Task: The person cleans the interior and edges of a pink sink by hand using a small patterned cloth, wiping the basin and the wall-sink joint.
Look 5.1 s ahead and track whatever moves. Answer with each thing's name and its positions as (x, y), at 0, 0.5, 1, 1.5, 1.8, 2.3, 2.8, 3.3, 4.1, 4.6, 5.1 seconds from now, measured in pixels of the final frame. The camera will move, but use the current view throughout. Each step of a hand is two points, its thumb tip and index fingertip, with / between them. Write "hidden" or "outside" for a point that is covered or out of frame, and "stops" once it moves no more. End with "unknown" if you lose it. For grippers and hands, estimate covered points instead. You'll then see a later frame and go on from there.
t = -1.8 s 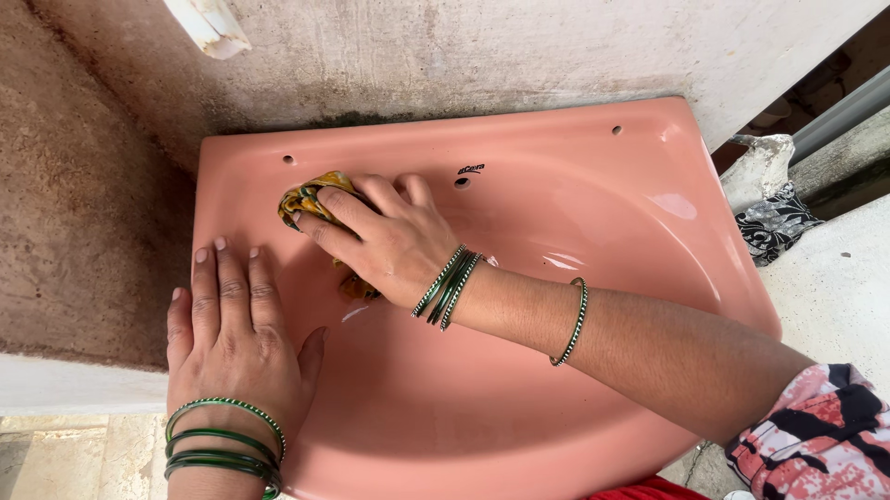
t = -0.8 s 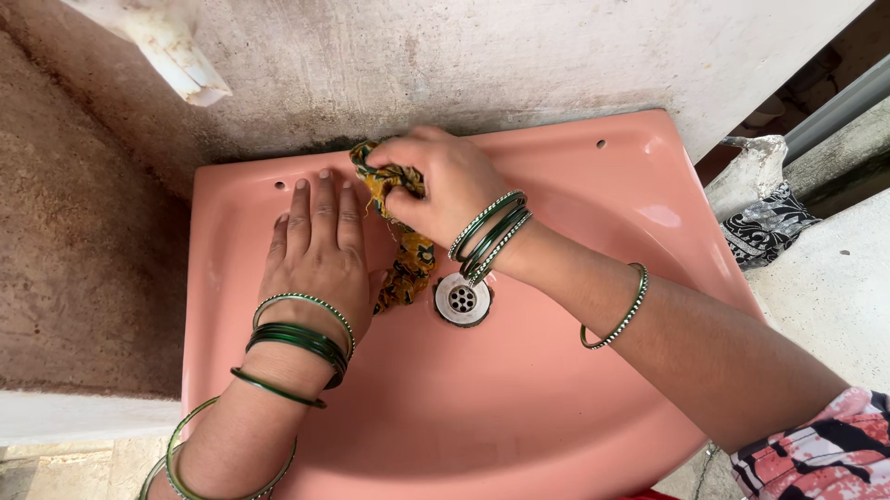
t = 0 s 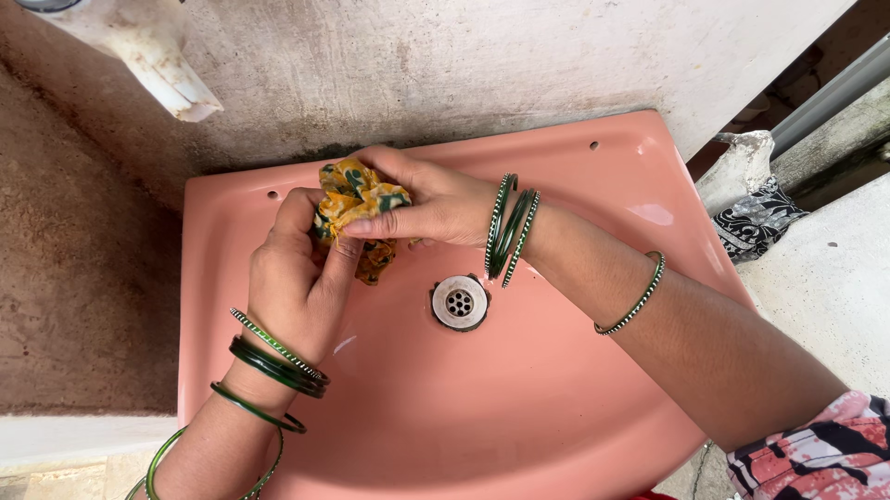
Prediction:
yellow and green patterned cloth: (357, 211) (372, 220) (368, 230) (398, 225) (380, 229) (391, 193) hidden hidden (441, 207) (485, 203) (504, 213)
left hand: (354, 225)/(337, 223) (384, 251)/(342, 176) (392, 248)/(345, 190) (367, 232)/(339, 212) (356, 247)/(347, 222) (347, 248)/(341, 228) (349, 254)/(340, 228) (342, 252)/(336, 231) (348, 263)/(338, 226) (372, 229)/(334, 196) (372, 221)/(341, 217)
right hand: (357, 219)/(340, 164) (376, 218)/(361, 214) (352, 182)/(344, 178) (386, 207)/(415, 154) (375, 206)/(383, 182) (405, 227)/(381, 203) (395, 210)/(386, 203) (463, 199)/(458, 192) (456, 196)/(458, 181) (499, 189)/(477, 164) (515, 221)/(509, 182)

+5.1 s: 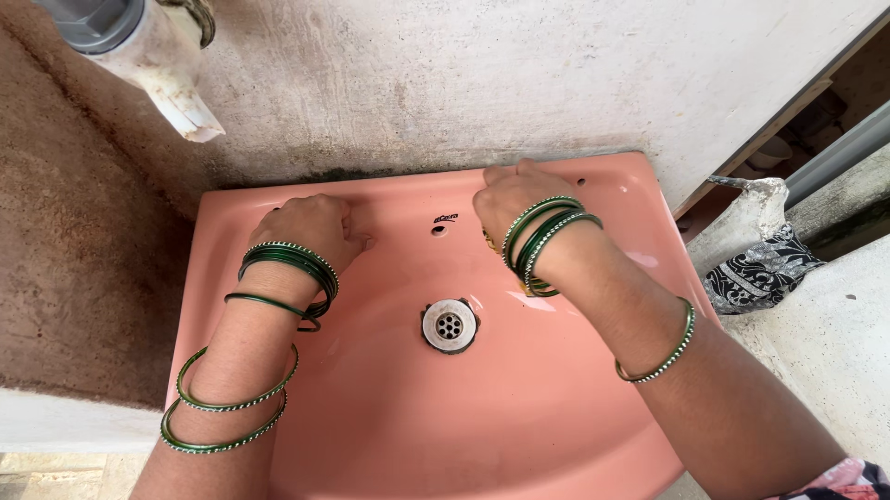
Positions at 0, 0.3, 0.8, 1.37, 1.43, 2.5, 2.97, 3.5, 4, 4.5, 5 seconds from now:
yellow and green patterned cloth: (494, 243) (417, 233) (451, 237) (480, 240) (467, 240) (461, 240) (461, 241) (422, 234) (476, 242) (474, 217) (473, 232)
right hand: (504, 251)/(499, 215) (434, 225)/(413, 208) (465, 239)/(448, 210) (500, 233)/(486, 218) (491, 235)/(476, 218) (480, 240)/(461, 216) (480, 231)/(460, 213) (444, 238)/(426, 209) (488, 220)/(463, 207) (488, 210)/(472, 184) (483, 229)/(473, 197)

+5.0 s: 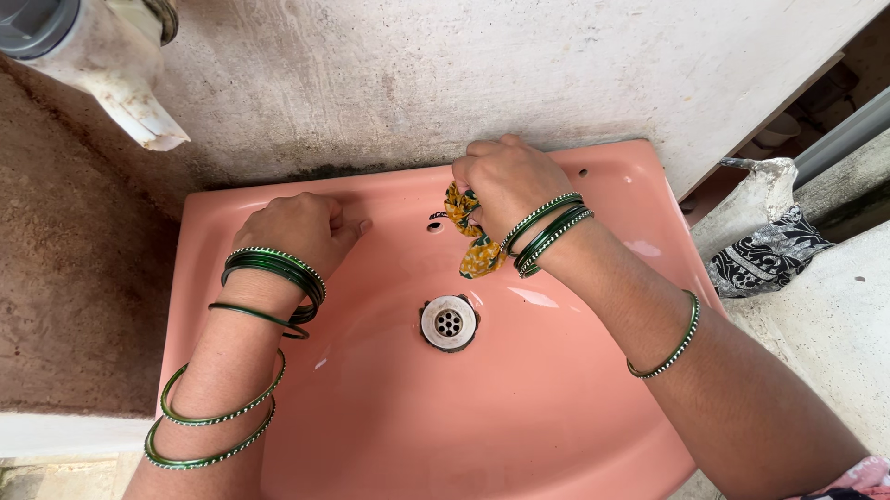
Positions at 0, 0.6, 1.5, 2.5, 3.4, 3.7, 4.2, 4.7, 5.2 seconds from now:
yellow and green patterned cloth: (470, 225) (513, 235) (494, 234) (402, 225) (519, 235) (421, 308) (435, 303) (402, 320) (362, 374)
right hand: (481, 222)/(470, 188) (522, 224)/(511, 192) (493, 231)/(503, 192) (407, 212)/(389, 192) (524, 211)/(513, 196) (424, 282)/(414, 285) (462, 284)/(438, 282) (425, 299)/(396, 301) (375, 357)/(330, 329)

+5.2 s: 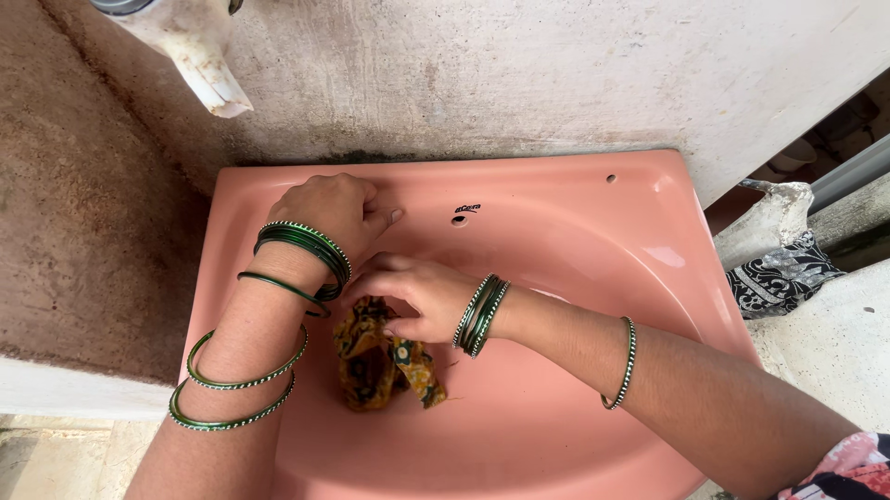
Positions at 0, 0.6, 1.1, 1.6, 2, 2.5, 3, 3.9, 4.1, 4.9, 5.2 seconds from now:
yellow and green patterned cloth: (381, 356) (389, 263) (390, 239) (392, 217) (353, 217) (326, 173) (528, 201) (497, 224) (483, 225) (508, 191) (416, 234)
left hand: (399, 216)/(366, 225) (386, 194)/(371, 216) (351, 190)/(349, 201) (334, 222)/(321, 189) (321, 260)/(268, 170) (318, 264)/(266, 161) (345, 260)/(326, 177) (462, 236)/(499, 220) (463, 245)/(492, 233) (497, 224)/(506, 218) (393, 265)/(419, 257)
right hand: (395, 340)/(353, 309) (416, 263)/(399, 267) (432, 229)/(404, 232) (416, 246)/(413, 203) (377, 213)/(337, 186) (338, 219)/(317, 199) (541, 198)/(528, 168) (556, 190)/(545, 183) (564, 187)/(551, 176) (544, 195)/(551, 185) (545, 199)/(547, 185)

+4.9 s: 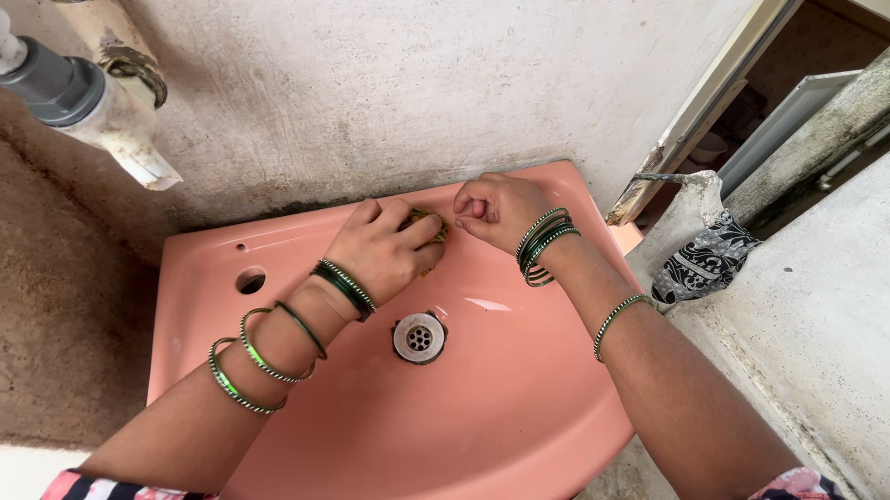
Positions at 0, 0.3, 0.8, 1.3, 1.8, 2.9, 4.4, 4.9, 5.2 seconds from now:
yellow and green patterned cloth: (423, 226) (352, 279) (398, 336) (452, 330) (481, 319) (433, 439) (523, 434) (516, 438) (515, 441)
left hand: (418, 257)/(426, 250) (334, 310)/(359, 299) (384, 328)/(390, 323) (417, 337)/(447, 333) (456, 346)/(488, 331) (442, 421)/(465, 411) (532, 445)/(562, 431) (519, 449)/(554, 438) (520, 450)/(556, 441)
right hand: (460, 225)/(465, 215) (461, 228)/(461, 216) (465, 243)/(467, 236) (462, 243)/(465, 238) (463, 246)/(467, 239) (489, 327)/(478, 305) (495, 342)/(479, 314) stops

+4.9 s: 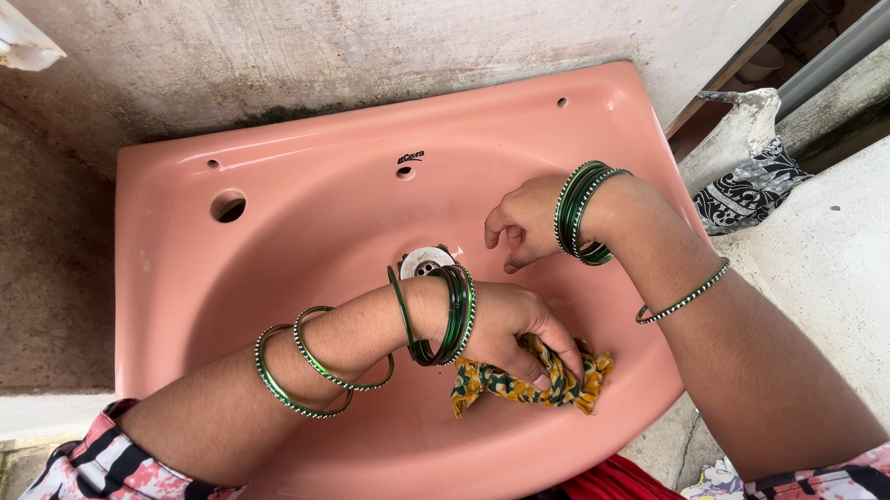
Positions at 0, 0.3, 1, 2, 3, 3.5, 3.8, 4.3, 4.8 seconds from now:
yellow and green patterned cloth: (535, 379) (534, 382) (522, 265) (527, 195) (485, 142) (514, 179) (509, 181) (505, 181) (495, 173)
left hand: (538, 392)/(578, 381) (540, 392)/(579, 384) (505, 285)/(533, 265) (501, 215)/(523, 193) (421, 137)/(444, 119) (416, 131)/(428, 133) (410, 132)/(426, 132) stops
right hand: (514, 273)/(499, 243) (511, 275)/(495, 242) (528, 209)/(501, 212) (513, 105)/(512, 93) (491, 185)/(478, 111) (538, 172)/(518, 138) (531, 167)/(514, 143) (519, 159)/(502, 139) (514, 148)/(493, 131)

